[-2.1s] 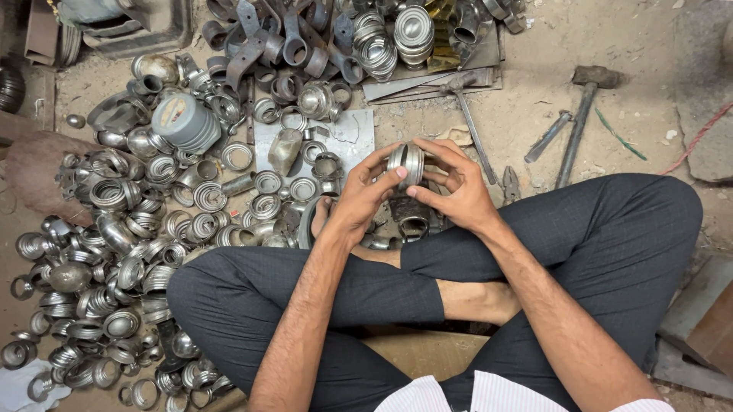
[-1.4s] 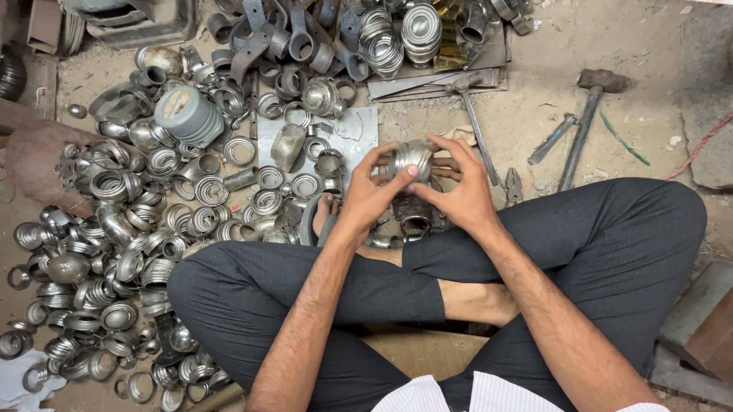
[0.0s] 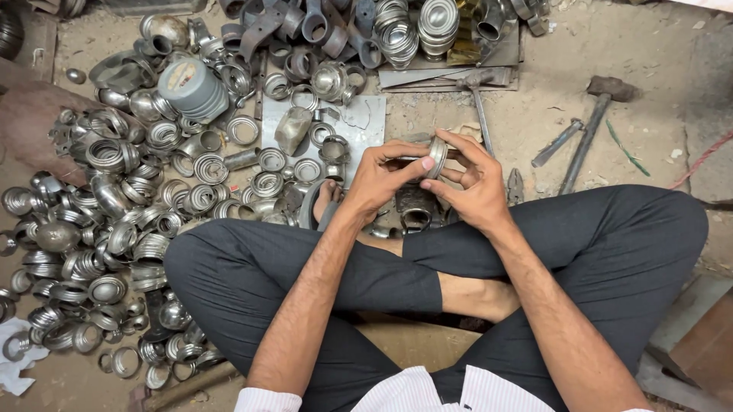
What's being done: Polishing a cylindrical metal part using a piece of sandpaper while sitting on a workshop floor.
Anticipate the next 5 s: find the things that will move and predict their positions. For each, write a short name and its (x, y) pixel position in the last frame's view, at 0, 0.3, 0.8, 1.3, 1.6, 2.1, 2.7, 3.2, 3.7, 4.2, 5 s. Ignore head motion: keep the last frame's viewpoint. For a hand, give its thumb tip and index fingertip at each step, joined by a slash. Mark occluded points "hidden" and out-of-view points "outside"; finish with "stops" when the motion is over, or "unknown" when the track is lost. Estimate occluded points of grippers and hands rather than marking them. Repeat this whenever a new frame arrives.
ribbed steel ring: hidden (422, 150) (364, 123) (353, 121) (355, 119) (356, 120) (384, 137) (413, 159) (413, 161) (400, 153) (413, 153)
ribbed steel ring: (436, 157) (440, 155) (438, 152) (412, 159) (411, 163) (410, 163) (410, 163) hidden hidden hidden (425, 156)
left hand: (428, 166)/(430, 151) (413, 151)/(418, 139) (351, 122)/(359, 113) (359, 120)/(342, 120) (364, 121)/(342, 119) (362, 123)/(345, 116) (401, 143)/(353, 114) (421, 181)/(409, 134) (417, 187)/(411, 138) (421, 173)/(399, 138) (422, 160)/(413, 152)
right hand: (423, 185)/(436, 129) (430, 180)/(442, 128) (428, 169)/(446, 124) (403, 181)/(414, 126) (403, 185)/(414, 132) (405, 185)/(414, 136) (436, 144)/(437, 119) (441, 153)/(434, 132) (438, 157)/(432, 137) (421, 185)/(422, 118) (408, 182)/(416, 130)

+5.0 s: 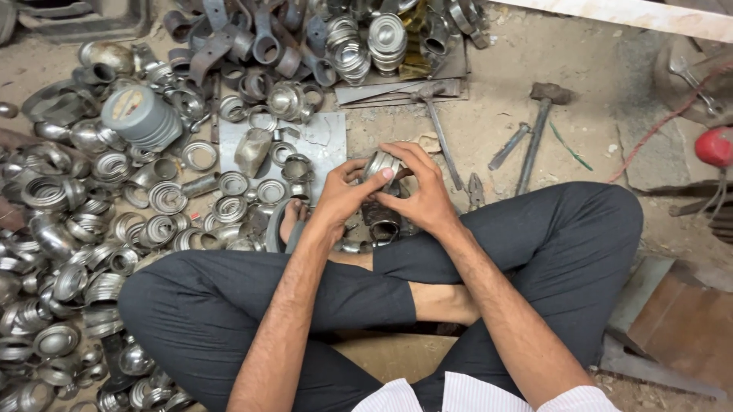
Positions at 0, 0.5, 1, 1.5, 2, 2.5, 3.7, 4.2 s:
ribbed steel ring: (378, 167) (378, 175) (361, 169) (364, 161) (366, 161) (360, 156) (376, 167) (376, 167)
ribbed steel ring: (389, 169) (391, 173) (392, 176) (394, 179) (396, 180) (400, 156) (385, 171) (384, 172)
left hand: (387, 174)/(378, 165) (393, 192)/(371, 159) (382, 183)/(353, 154) (373, 168)/(362, 156) (372, 164)/(368, 159) (369, 159)/(360, 150) (372, 170)/(376, 167) (370, 164)/(378, 163)
right hand: (375, 196)/(380, 145) (385, 199)/(386, 146) (376, 201)/(380, 149) (367, 197)/(379, 142) (370, 197)/(385, 141) (387, 180)/(404, 133) (379, 199)/(391, 143) (379, 199)/(389, 141)

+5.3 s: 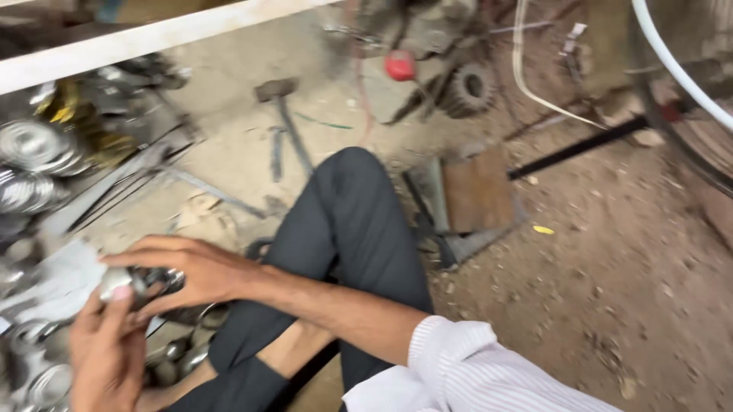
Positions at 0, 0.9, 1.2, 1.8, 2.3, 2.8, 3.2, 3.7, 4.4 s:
ribbed steel ring: (117, 285) (112, 285) (111, 288) (91, 320) (98, 310) (132, 305) (132, 301) (133, 295) (148, 293)
ribbed steel ring: (136, 287) (126, 274) (106, 281) (84, 315) (101, 300) (127, 294) (146, 290) (171, 285) (180, 282)
beige piece of sandpaper: (204, 215) (204, 215) (204, 215) (210, 222) (170, 231) (116, 284) (142, 286) (120, 269) (127, 274)
left hand: (122, 293)/(121, 278) (65, 299)/(100, 264) (59, 310)/(80, 266) (35, 335)/(78, 291) (47, 310)/(96, 287) (73, 300)/(117, 274) (106, 283)/(139, 270) (141, 277)/(172, 276) (167, 284)/(181, 276)
right hand: (141, 320)/(109, 265) (125, 307)/(113, 252) (123, 308)/(104, 257) (213, 251)/(235, 234) (184, 227)/(192, 234) (134, 292)/(102, 288) (143, 288)/(125, 277) (156, 271)/(127, 267) (155, 272)/(129, 264)

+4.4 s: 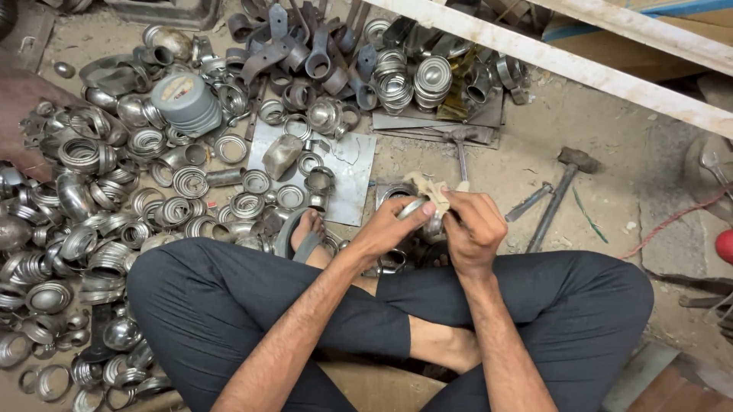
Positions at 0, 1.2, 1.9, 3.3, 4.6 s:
ribbed steel ring: (432, 222) (440, 206) (430, 218) (419, 199) (415, 208)
left hand: (433, 217)/(429, 217) (441, 219)/(434, 207) (428, 203)/(424, 219) (418, 207)/(412, 189) (404, 183)/(414, 176)
right hand: (446, 207)/(446, 189) (447, 202)/(452, 187) (444, 205)/(450, 198) (430, 202)/(431, 191) (441, 205)/(429, 188)

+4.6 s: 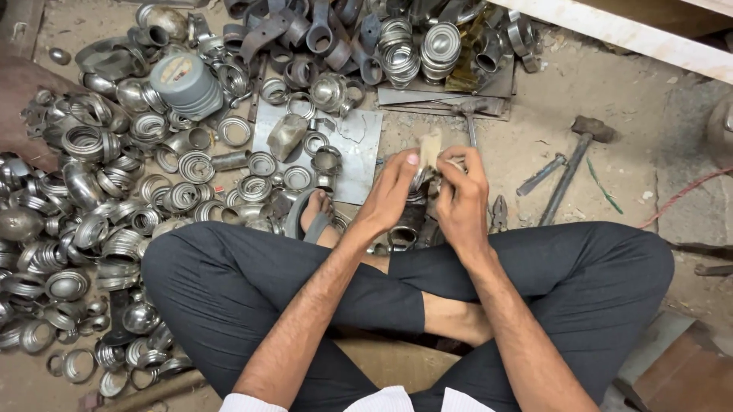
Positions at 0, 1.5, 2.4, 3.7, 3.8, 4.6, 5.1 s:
ribbed steel ring: hidden (410, 170) (422, 188) (409, 172) (410, 174) (409, 167) (416, 178)
ribbed steel ring: (420, 181) (439, 184) (451, 184) (438, 173) (438, 176) (440, 173) (446, 180)
beige piece of sandpaper: (429, 152) (448, 157) (452, 174) (450, 164) (451, 165) (451, 164) (452, 175)
left hand: (408, 155)/(418, 148) (441, 175)/(435, 166) (454, 207)/(446, 171) (441, 185)/(426, 161) (442, 186)/(424, 161) (445, 190)/(431, 154) (453, 210)/(438, 159)
right hand: (447, 176)/(435, 159) (452, 171)/(457, 159) (442, 185)/(444, 166) (455, 175)/(459, 170) (455, 174)/(460, 170) (456, 172)/(461, 170) (451, 183)/(455, 178)

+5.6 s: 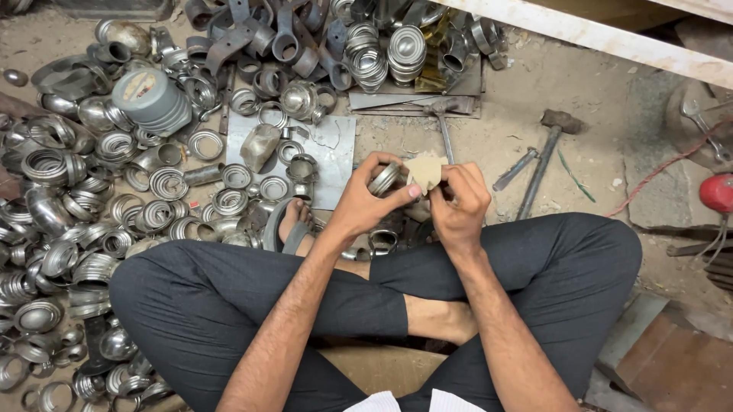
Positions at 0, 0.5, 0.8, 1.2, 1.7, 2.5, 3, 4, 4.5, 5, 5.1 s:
ribbed steel ring: (385, 179) (386, 180) (360, 161) (370, 162) (375, 172) (384, 167) (371, 165) (376, 172) (373, 170) (360, 166) (368, 168)
ribbed steel ring: (412, 180) (420, 182) (393, 154) (405, 159) (407, 163) (411, 169) (397, 172) (402, 168) (400, 165) (387, 162) (393, 163)
beige piece of sandpaper: (425, 171) (426, 180) (444, 176) (462, 156) (421, 168) (417, 192) (432, 167) (415, 206) (409, 201) (412, 181) (416, 192)
left hand: (416, 190)/(402, 163) (422, 209)/(410, 162) (389, 175)/(386, 144) (395, 171)/(389, 144) (410, 187)/(398, 157) (424, 194)/(399, 140) (409, 180)/(376, 136) (409, 183)/(388, 153) (408, 180)/(389, 151) (388, 161)/(371, 146) (397, 169)/(378, 152)
right hand: (434, 180)/(434, 175) (429, 180)/(428, 171) (449, 165)/(440, 160) (474, 160)/(469, 142) (446, 184)/(425, 163) (436, 166)/(417, 165) (442, 167)/(446, 152) (407, 187)/(399, 187) (406, 184)/(401, 180) (400, 194)/(407, 163) (391, 194)/(395, 183)

